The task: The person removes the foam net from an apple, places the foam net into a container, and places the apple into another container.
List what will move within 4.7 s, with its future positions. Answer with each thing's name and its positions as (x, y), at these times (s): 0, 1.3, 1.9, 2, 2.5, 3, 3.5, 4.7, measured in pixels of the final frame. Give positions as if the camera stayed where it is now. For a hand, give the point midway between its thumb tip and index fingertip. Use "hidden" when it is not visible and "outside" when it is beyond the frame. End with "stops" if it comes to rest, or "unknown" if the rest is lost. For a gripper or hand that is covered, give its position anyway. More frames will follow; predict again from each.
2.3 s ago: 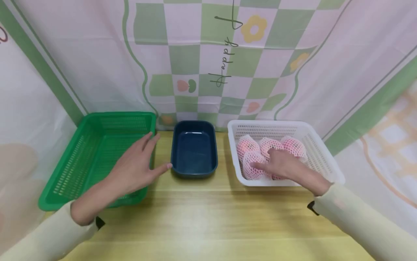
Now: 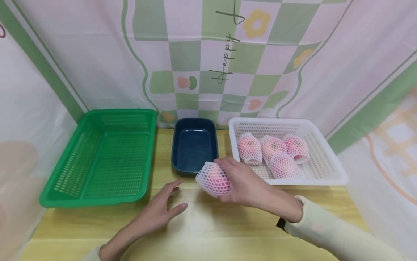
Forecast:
red apple: (216, 180) (196, 203) (196, 203) (196, 203) (193, 202) (194, 201) (194, 201) (189, 197)
white foam net: (212, 179) (193, 203) (194, 203) (194, 203) (191, 204) (193, 203) (194, 202) (195, 199)
left hand: (194, 191) (193, 201) (197, 202) (197, 202) (195, 201) (195, 200) (195, 200) (193, 196)
right hand: (226, 179) (208, 203) (206, 202) (206, 202) (202, 201) (204, 200) (205, 199) (213, 197)

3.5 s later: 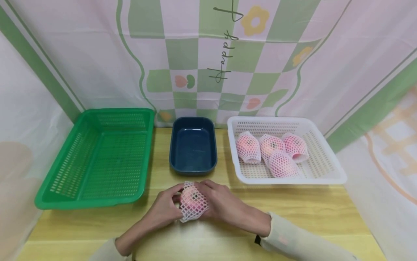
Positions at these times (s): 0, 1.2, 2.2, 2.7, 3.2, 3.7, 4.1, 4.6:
red apple: (192, 201) (187, 197) (186, 199) (186, 197) (178, 186) (162, 165) (141, 141) (118, 126)
white foam net: (193, 202) (193, 199) (193, 173) (197, 143) (193, 129) (188, 128) (191, 135) (191, 139)
left hand: (194, 200) (192, 196) (199, 199) (198, 196) (190, 185) (172, 161) (150, 136) (126, 122)
right hand: (204, 199) (212, 197) (214, 172) (214, 140) (208, 122) (204, 123) (206, 130) (206, 128)

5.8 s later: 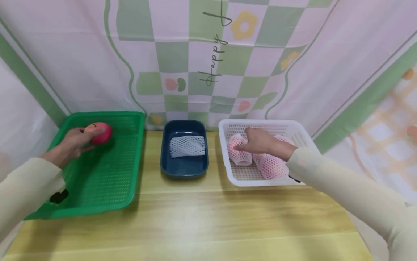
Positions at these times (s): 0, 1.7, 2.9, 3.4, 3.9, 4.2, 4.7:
red apple: (238, 149) (238, 142) (201, 157) (192, 184) (190, 197) (189, 202) (189, 204)
white foam net: (239, 150) (240, 144) (202, 157) (192, 183) (189, 196) (188, 200) (188, 203)
left hand: (102, 129) (103, 137) (109, 125) (124, 135) (142, 145) (154, 156) (172, 179)
right hand: (249, 143) (246, 148) (214, 158) (206, 183) (202, 196) (203, 199) (203, 202)

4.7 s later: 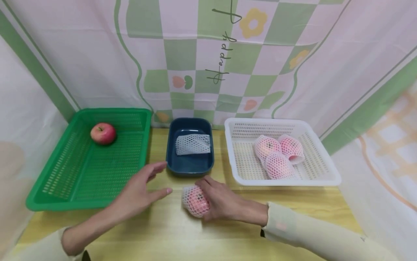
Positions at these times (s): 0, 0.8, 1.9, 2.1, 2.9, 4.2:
red apple: (197, 202) (197, 201) (195, 201) (194, 202) (193, 201) (187, 198)
left hand: (178, 176) (193, 195) (194, 199) (195, 200) (194, 198) (186, 192)

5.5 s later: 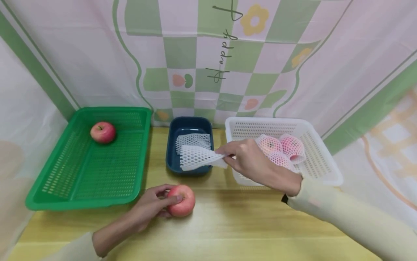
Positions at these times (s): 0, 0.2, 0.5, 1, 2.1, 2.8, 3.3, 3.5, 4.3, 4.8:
red apple: (180, 201) (182, 202) (183, 202) (180, 191) (148, 141) (119, 123) (118, 122) (121, 124) (131, 129) (133, 132)
white foam net: (199, 157) (195, 146) (192, 133) (190, 123) (198, 126) stops
left hand: (190, 194) (191, 194) (192, 193) (189, 182) (153, 132) (124, 116) (122, 115) (126, 117) (134, 126) (135, 127)
right hand: (228, 154) (224, 143) (219, 130) (211, 118) (225, 116) (268, 129) (287, 143) (291, 150) (293, 170) (290, 173)

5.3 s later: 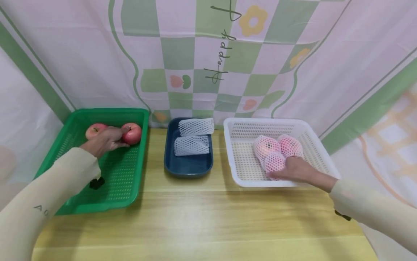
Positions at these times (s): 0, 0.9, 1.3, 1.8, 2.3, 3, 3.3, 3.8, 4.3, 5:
red apple: (275, 165) (278, 162) (280, 154) (265, 154) (236, 163) (206, 184) (200, 192) (197, 199) stops
white foam net: (275, 165) (278, 162) (279, 154) (264, 154) (234, 163) (203, 184) (198, 192) (195, 199) stops
left hand: (133, 128) (128, 122) (129, 119) (131, 118) (146, 125) (174, 144) (182, 157) (189, 187) (190, 196) (194, 199)
right hand: (286, 174) (290, 171) (289, 160) (271, 158) (245, 164) (217, 184) (211, 192) (207, 198) stops

